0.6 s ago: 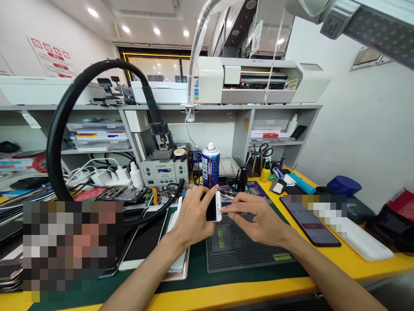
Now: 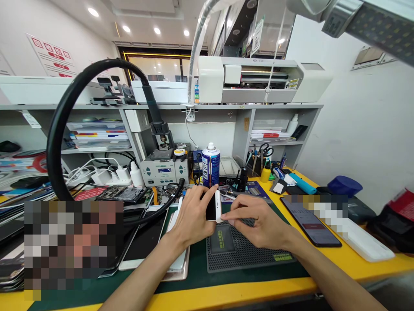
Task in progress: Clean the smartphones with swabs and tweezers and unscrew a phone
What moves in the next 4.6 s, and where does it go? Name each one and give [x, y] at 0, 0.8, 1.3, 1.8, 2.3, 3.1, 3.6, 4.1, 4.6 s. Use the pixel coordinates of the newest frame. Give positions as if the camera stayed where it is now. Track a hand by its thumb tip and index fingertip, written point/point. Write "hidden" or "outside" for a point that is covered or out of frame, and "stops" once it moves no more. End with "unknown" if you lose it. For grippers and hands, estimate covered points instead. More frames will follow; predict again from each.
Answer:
white and gold smartphone: [214, 207] [216, 216] [216, 217] [213, 214] [213, 214] [216, 218] [217, 215] [214, 210] [214, 211]
small thin scraping tool: [223, 218] [226, 198] [227, 199] [220, 220] [220, 229] [227, 199] [225, 207] [220, 223] [222, 213]
left hand: [207, 215]/[218, 186] [213, 222]/[225, 195] [214, 224]/[226, 195] [215, 218]/[223, 193] [215, 220]/[222, 194] [217, 222]/[226, 198] [212, 219]/[224, 192] stops
right hand: [233, 220]/[220, 218] [236, 204]/[223, 199] [236, 206]/[224, 200] [233, 222]/[220, 221] [233, 231]/[219, 230] [237, 208]/[225, 200] [236, 213]/[223, 209] [235, 225]/[221, 225] [235, 216]/[222, 215]

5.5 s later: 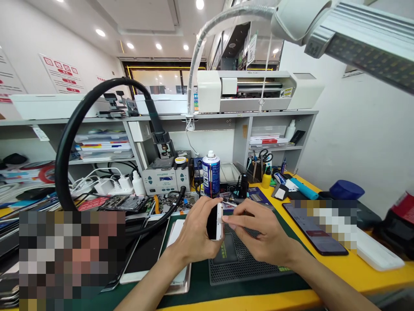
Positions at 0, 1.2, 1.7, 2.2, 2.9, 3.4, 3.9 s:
white and gold smartphone: [215, 223] [210, 231] [207, 244] [210, 245] [208, 239] [201, 227] [204, 230]
small thin scraping tool: [224, 219] [224, 213] [224, 210] [223, 211] [214, 232] [219, 295] hidden
left hand: [219, 227]/[225, 202] [229, 231]/[226, 216] [213, 201]/[224, 207] [217, 204]/[221, 211] [216, 199]/[220, 211] [202, 190]/[212, 199] [200, 193]/[213, 196]
right hand: [237, 224]/[222, 220] [235, 220]/[222, 213] [236, 217]/[223, 210] [235, 217]/[223, 212] [232, 235]/[216, 234] [234, 282]/[217, 289] [226, 208]/[236, 230]

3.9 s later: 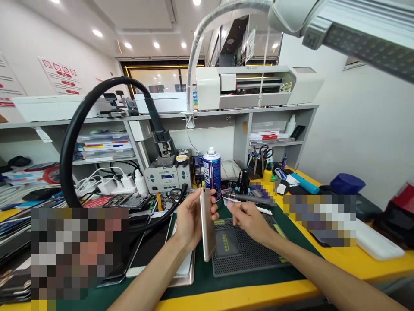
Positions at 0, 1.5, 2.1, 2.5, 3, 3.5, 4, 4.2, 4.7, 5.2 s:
white and gold smartphone: [207, 224] [212, 235] [213, 231] [215, 229] [214, 224] stops
long metal tweezers: [234, 203] [246, 237] [244, 233] [239, 238] [233, 240] [233, 240] [234, 242] stops
left hand: [202, 188]/[215, 191] [205, 199]/[212, 201] [201, 201]/[205, 202] stops
right hand: [228, 203]/[238, 224] [229, 228]/[220, 226] [220, 219]/[215, 216] [224, 226]/[219, 222] [223, 229]/[216, 228] [224, 227]/[217, 229] [225, 229]/[219, 233] [225, 229]/[219, 234] [225, 230]/[220, 236] [224, 230]/[222, 237]

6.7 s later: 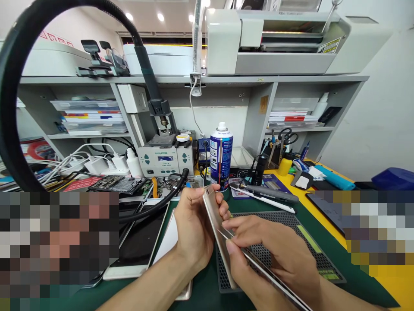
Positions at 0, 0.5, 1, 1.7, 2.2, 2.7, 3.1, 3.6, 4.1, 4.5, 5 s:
white and gold smartphone: [219, 232] [218, 232] [220, 232] [221, 233] [223, 234] [226, 237] [228, 238] [227, 238] [225, 235] [220, 236] [202, 216]
long metal tweezers: [262, 269] [259, 268] [259, 267] [261, 266] [261, 266] [264, 265] [265, 264] [264, 264] [262, 268] [305, 253] [262, 213]
left hand: [202, 187]/[218, 188] [202, 188]/[218, 187] [204, 189]/[219, 188] [207, 192]/[219, 189] [208, 192]/[221, 190] [212, 197]/[225, 192] [217, 199]/[227, 192] [217, 198]/[227, 192] [212, 195]/[224, 191] [202, 185]/[221, 187] [182, 173]/[211, 165]
right hand: [239, 242]/[236, 252] [238, 243]/[236, 257] [238, 241]/[236, 253] [240, 239]/[236, 250] [238, 240]/[240, 250] [241, 239]/[240, 247] [240, 236]/[239, 244] [243, 239]/[245, 248] [241, 237]/[241, 251] [264, 219]/[267, 220] [227, 214]/[225, 227]

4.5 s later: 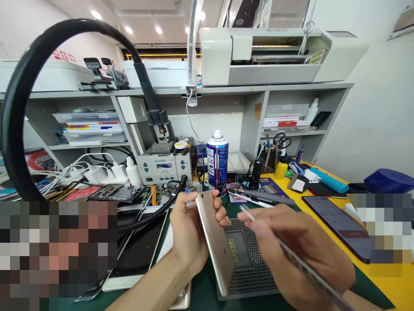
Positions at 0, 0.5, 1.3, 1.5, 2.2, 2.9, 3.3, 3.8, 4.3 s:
white and gold smartphone: [215, 242] [198, 223] [218, 210] [212, 225] [219, 238] [220, 229] [220, 227] [218, 224] hidden
long metal tweezers: [291, 255] [254, 217] [269, 255] [280, 272] [296, 257] [302, 263] [301, 260] [293, 247] [294, 217]
left hand: [197, 192]/[217, 193] [177, 182]/[206, 173] [217, 183]/[217, 195] [208, 179]/[222, 197] [208, 189]/[223, 212] [216, 193]/[213, 214] [215, 192]/[213, 213] [211, 191]/[207, 214] unknown
right hand: [255, 224]/[256, 225] [221, 220]/[221, 233] [230, 231]/[226, 231] [237, 241]/[225, 235] [244, 226]/[245, 224] [244, 227]/[248, 229] [244, 227]/[248, 227] [240, 224]/[244, 224] [249, 212]/[260, 221]

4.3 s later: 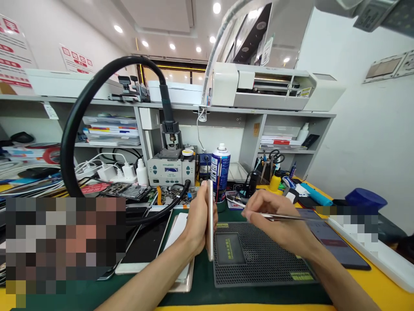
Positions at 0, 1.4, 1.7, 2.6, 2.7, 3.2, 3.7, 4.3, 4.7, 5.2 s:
white and gold smartphone: hidden [219, 227] [232, 209] [231, 213] [232, 213] [231, 217] [233, 209] [238, 203] [250, 208] [248, 213]
long metal tweezers: [279, 217] hidden [262, 240] [262, 240] [262, 240] [262, 240] [262, 240] [262, 240] hidden hidden
right hand: [245, 210]/[253, 218] [226, 236]/[215, 231] [234, 221]/[228, 214] [237, 227]/[231, 222] [238, 228]/[233, 222] [238, 232]/[234, 225] [238, 222]/[234, 218] [244, 214]/[237, 207] [244, 198]/[250, 214] [237, 201]/[249, 220]

